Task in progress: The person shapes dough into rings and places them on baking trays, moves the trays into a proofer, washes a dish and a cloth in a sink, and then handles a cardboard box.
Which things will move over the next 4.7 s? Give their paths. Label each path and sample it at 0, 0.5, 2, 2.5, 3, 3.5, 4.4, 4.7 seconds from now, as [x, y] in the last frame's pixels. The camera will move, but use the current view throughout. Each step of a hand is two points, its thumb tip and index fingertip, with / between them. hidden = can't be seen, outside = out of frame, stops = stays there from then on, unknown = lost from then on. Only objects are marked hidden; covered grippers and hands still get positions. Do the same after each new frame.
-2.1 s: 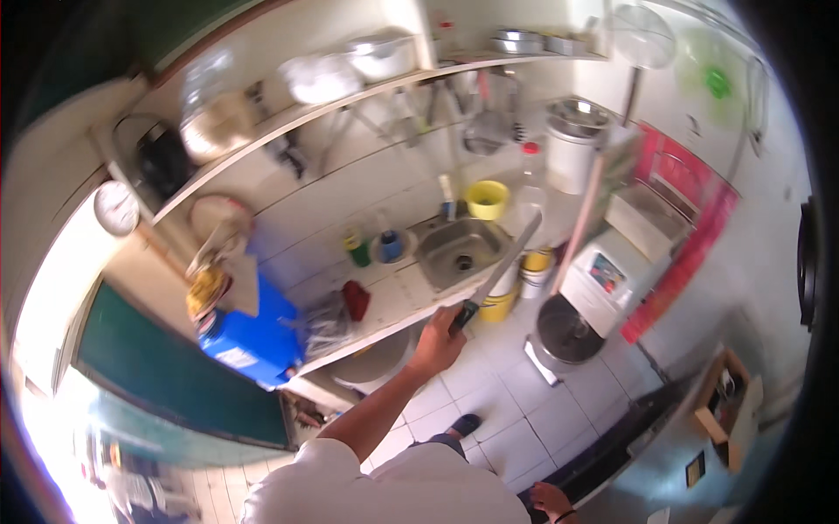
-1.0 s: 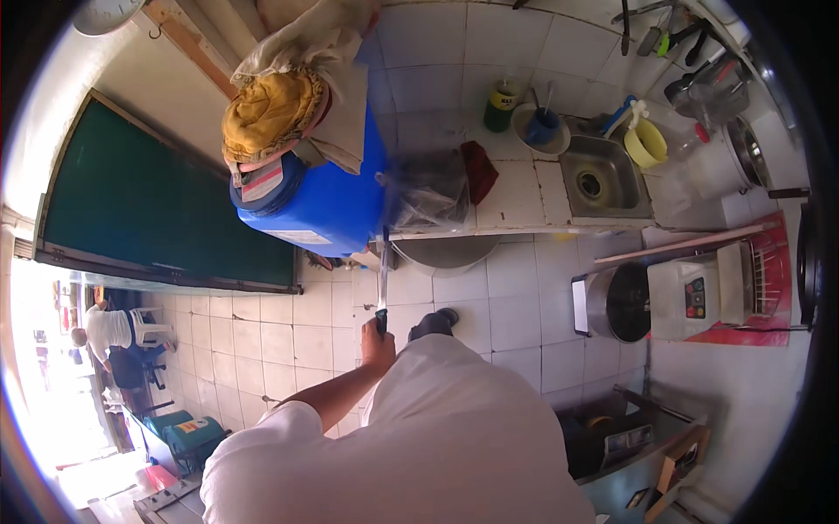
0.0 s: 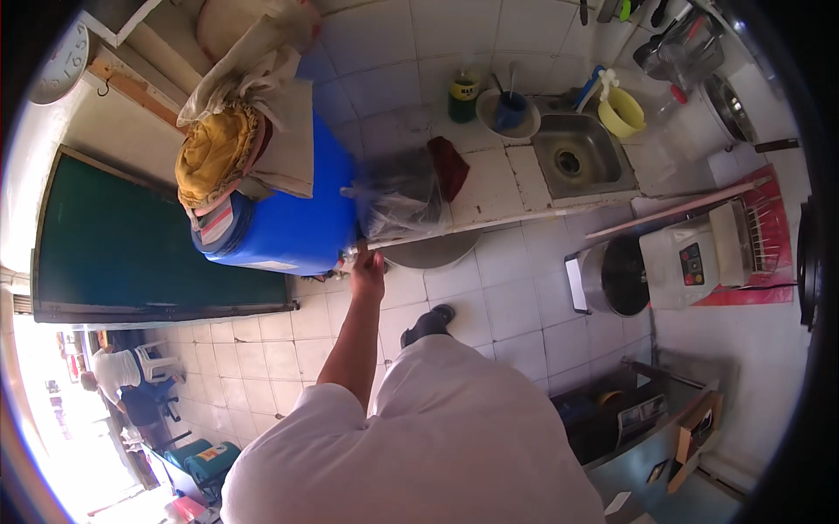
cardboard box with fragile sticker: [696, 435] [696, 435] [696, 435] [696, 435] [691, 444] [661, 478] [638, 476] [638, 471]
left hand: [370, 251]/[374, 253] [364, 238]/[374, 241] [558, 312]/[555, 313] [656, 326]/[650, 323] [709, 397]/[709, 392] [673, 422]/[673, 420] [664, 455]/[667, 453] [669, 436]/[670, 437]
right hand: [539, 422]/[534, 424] [529, 429]/[524, 430] [657, 480]/[654, 474] [672, 485]/[660, 481] [680, 474]/[672, 485] [642, 515]/[638, 521] [606, 501]/[614, 516] [594, 502]/[607, 512]

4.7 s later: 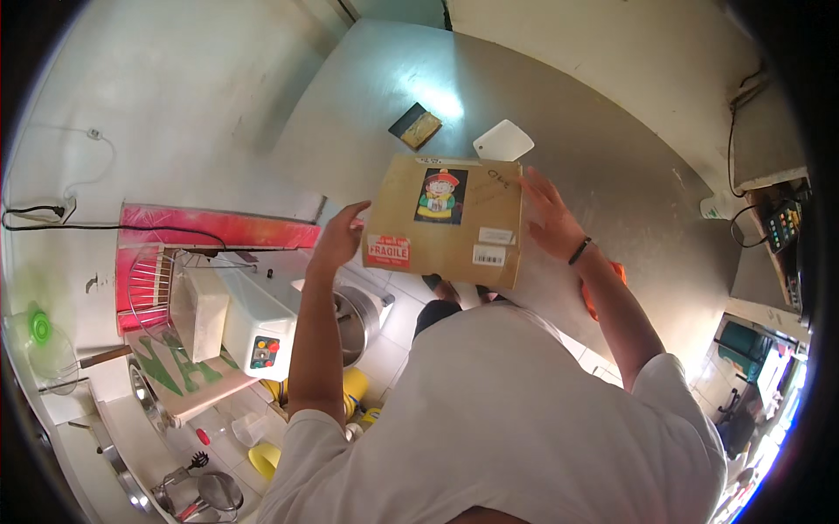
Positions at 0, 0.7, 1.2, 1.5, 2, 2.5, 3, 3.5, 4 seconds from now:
left hand: [369, 222]/[367, 203] [379, 236]/[385, 234] [385, 239]/[389, 238] [390, 243]/[393, 242] [398, 247]/[396, 245] [388, 259]/[397, 252] [380, 264]/[394, 256] [383, 271]/[387, 262] [389, 270]/[400, 266]
right hand: [529, 220]/[524, 179] [528, 243]/[514, 249] [526, 249]/[519, 246] [529, 242]/[524, 239] [523, 251]/[526, 238] [534, 254]/[519, 255] [541, 258]/[530, 253] [544, 257]/[535, 255] [549, 260]/[537, 262]

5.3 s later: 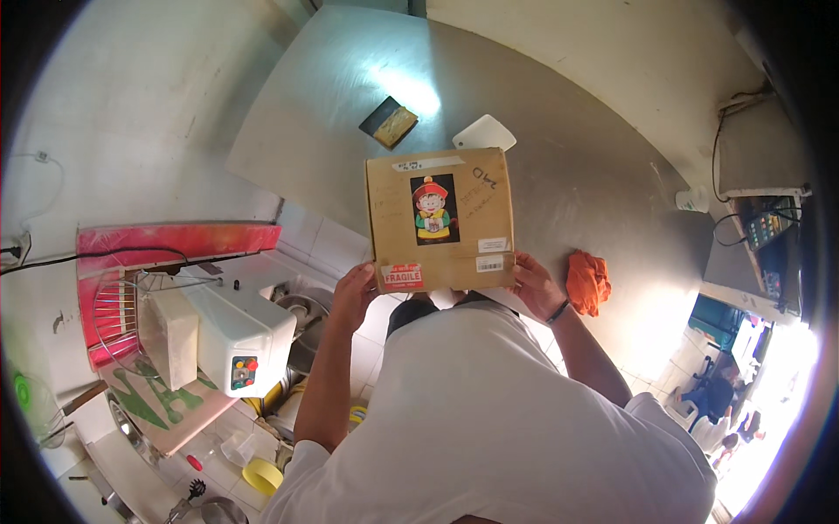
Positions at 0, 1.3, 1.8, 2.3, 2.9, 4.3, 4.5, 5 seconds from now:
cardboard box with fragile sticker: [440, 220] [442, 214] [444, 214] [444, 213] [446, 210] [465, 217] [468, 218] [480, 238]
left hand: [368, 267]/[381, 265] [373, 265]/[384, 261] [374, 270]/[377, 261] [370, 273]/[383, 270] [389, 278]/[379, 255] [386, 280]/[385, 267] [388, 282]/[388, 269] [397, 302]/[395, 291]
right hand: [518, 267]/[506, 255] [509, 263]/[515, 234] [512, 262]/[517, 235] [518, 260]/[521, 233] [521, 256]/[520, 224] [549, 247]/[548, 225] [551, 247]/[550, 226] [559, 265]/[559, 250]

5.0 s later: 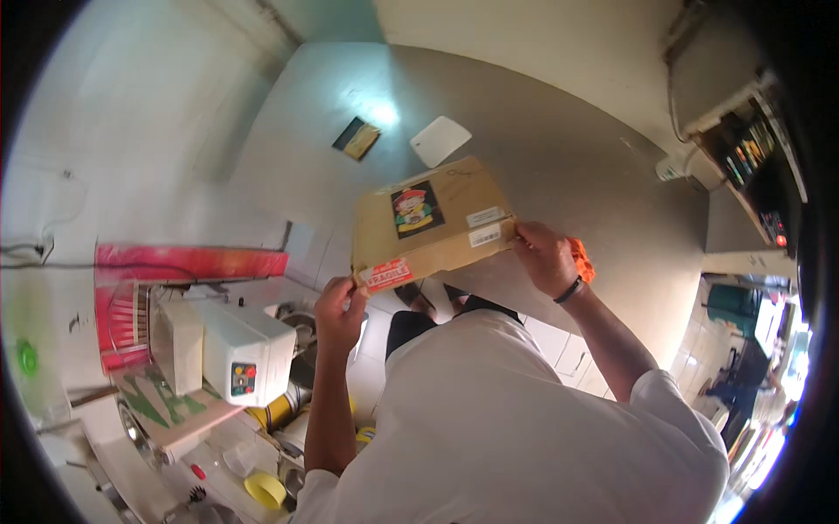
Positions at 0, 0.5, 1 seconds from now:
cardboard box with fragile sticker: [431, 223] [514, 248] [616, 299]
left hand: [362, 290]/[360, 280] [413, 298]/[415, 287] [516, 321]/[516, 315]
right hand: [518, 241]/[517, 227] [585, 310]/[589, 293] [649, 357]/[658, 340]

